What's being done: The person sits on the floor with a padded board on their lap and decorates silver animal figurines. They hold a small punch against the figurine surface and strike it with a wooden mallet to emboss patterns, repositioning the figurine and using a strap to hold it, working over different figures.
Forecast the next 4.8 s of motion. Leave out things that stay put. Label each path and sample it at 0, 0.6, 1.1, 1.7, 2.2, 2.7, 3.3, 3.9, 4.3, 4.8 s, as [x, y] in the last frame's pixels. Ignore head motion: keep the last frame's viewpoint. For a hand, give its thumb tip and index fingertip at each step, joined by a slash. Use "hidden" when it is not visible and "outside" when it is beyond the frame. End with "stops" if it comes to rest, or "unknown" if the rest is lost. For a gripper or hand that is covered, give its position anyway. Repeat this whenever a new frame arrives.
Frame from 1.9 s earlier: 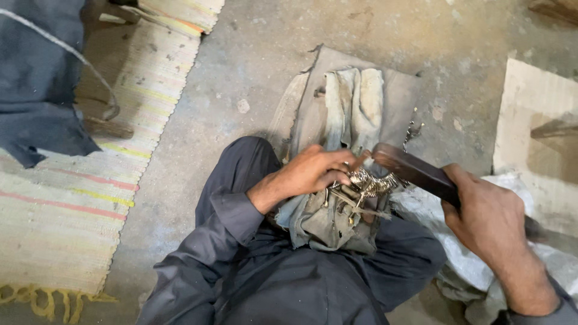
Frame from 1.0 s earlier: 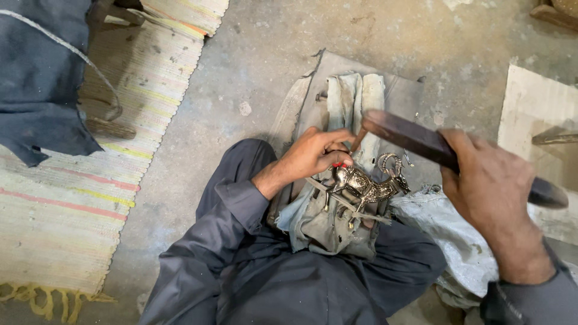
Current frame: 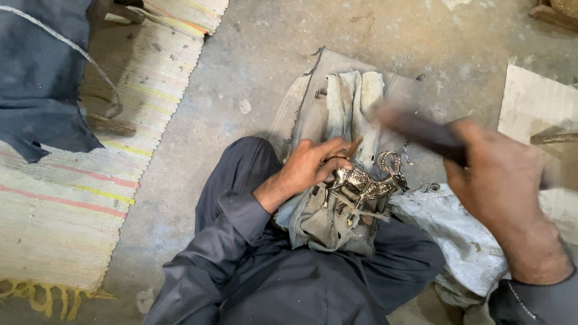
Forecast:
dark wooden mallet: [461, 146] [465, 160] [462, 165] [456, 158] [452, 179] [470, 187] [450, 186] [468, 177] [469, 176] [438, 171]
small rusty metal punch: [353, 149] [346, 153] [344, 160] [348, 158] [351, 166] [355, 162] [356, 165] [353, 164] [354, 163] [305, 129]
left hand: [346, 162]/[350, 144] [345, 168]/[345, 151] [344, 171]/[347, 158] [344, 174]/[345, 159] [348, 178]/[355, 162] [343, 176]/[356, 160] [351, 178]/[352, 161] [345, 176]/[350, 160] [346, 175]/[348, 158] [317, 151]/[313, 136]
right hand: [451, 156]/[449, 136] [452, 160]/[447, 144] [454, 168]/[448, 152] [447, 170]/[451, 150] [440, 185]/[442, 164] [452, 193]/[452, 171] [438, 185]/[446, 171] [454, 177]/[457, 163] [450, 176]/[453, 162] [434, 193]/[445, 183]

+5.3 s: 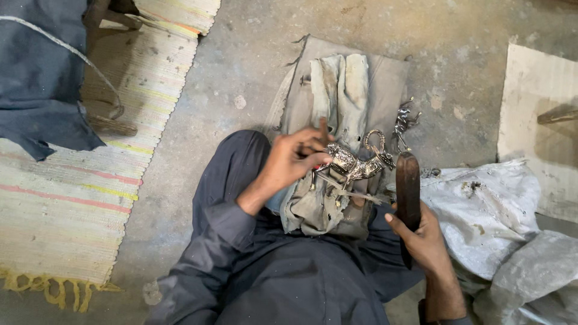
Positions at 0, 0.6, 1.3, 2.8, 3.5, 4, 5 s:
dark wooden mallet: [408, 206] [470, 185] [479, 188] [487, 193] [471, 183] [469, 179] [470, 177]
small rusty metal punch: [323, 133] [370, 158] [376, 161] [370, 166] [363, 165] [358, 162] [360, 160]
left hand: [327, 158]/[328, 140] [364, 173]/[365, 156] [363, 173]/[372, 156] [354, 171]/[366, 160] [343, 168]/[365, 155] [346, 166]/[361, 153] [343, 164]/[356, 152]
right hand: [389, 218]/[396, 210] [451, 191]/[463, 169] [468, 190]/[475, 171] [472, 193]/[484, 175] [476, 196]/[469, 174] [476, 187]/[466, 167] [471, 189]/[465, 166]

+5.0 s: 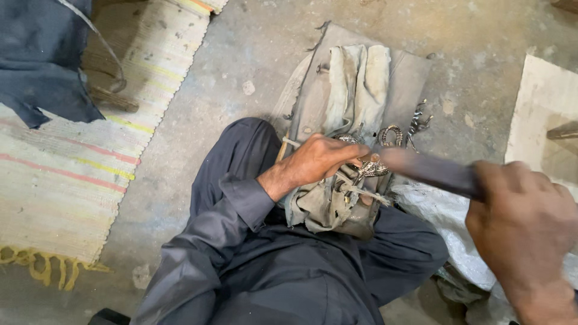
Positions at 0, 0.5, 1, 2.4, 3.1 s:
dark wooden mallet: [483, 184] [491, 180] [486, 172] hidden hidden
small rusty metal punch: [368, 158] [369, 154] [369, 152] [250, 107] [346, 203]
silver deer figurine: [368, 166] [368, 166] [368, 166] [360, 169] [382, 163]
frayed cloth strap: [345, 187] [345, 187] [345, 187] [300, 160] [303, 159]
left hand: [351, 161]/[366, 148] [355, 162]/[364, 148] [348, 158]/[363, 144] [262, 108]/[258, 95] [350, 197]/[346, 187]
right hand: [483, 197]/[480, 172] [475, 190]/[479, 174] [468, 181]/[471, 160] [382, 165]/[381, 156] [410, 166]/[418, 153]

